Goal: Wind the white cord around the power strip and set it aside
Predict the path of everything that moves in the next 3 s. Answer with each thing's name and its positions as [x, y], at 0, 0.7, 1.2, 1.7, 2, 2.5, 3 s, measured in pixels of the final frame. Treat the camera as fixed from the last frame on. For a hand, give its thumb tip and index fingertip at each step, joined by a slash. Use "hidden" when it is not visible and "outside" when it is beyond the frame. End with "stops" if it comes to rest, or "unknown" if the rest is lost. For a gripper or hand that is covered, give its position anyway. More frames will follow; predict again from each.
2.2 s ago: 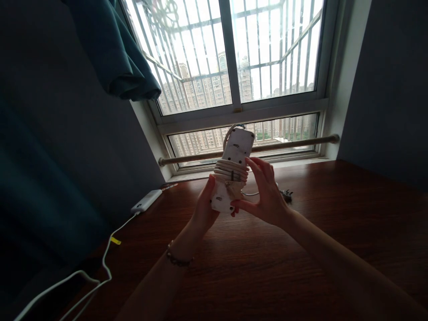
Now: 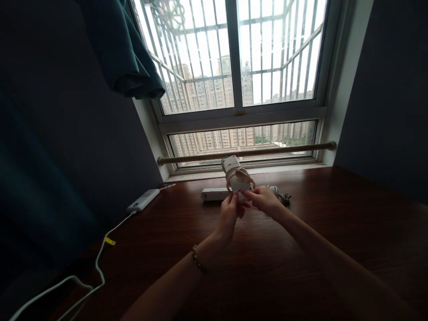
white power strip with cord wound around it: [237, 177] [325, 186] [381, 200] outside outside outside outside
left hand: [240, 192]/[244, 199] [276, 243]/[267, 254] [278, 247]/[279, 244] [287, 263]/[296, 255] [286, 264]/[295, 258] [286, 262]/[295, 258] [289, 264]/[300, 254]
right hand: [243, 191]/[250, 204] [347, 200]/[355, 210] unknown

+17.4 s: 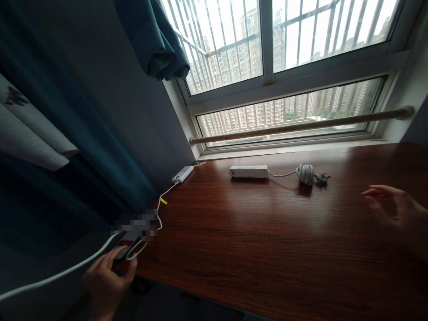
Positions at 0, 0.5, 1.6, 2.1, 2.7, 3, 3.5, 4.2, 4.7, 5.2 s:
right hand: [366, 203]/[372, 184] [328, 208]/[330, 205] [291, 269]/[267, 239] [287, 261]/[265, 230] [284, 258]/[264, 234] [284, 256]/[264, 233] stops

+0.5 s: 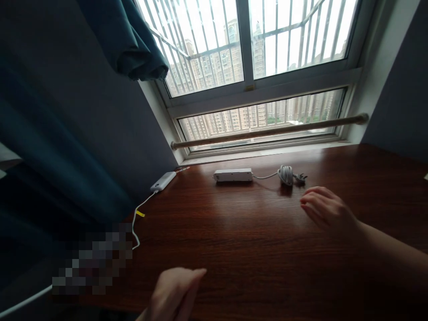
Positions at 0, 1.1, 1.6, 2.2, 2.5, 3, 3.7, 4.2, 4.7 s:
right hand: [305, 208]/[307, 205] [275, 273]/[251, 245] [271, 265]/[249, 236] [268, 263]/[248, 240] [267, 261]/[248, 239] stops

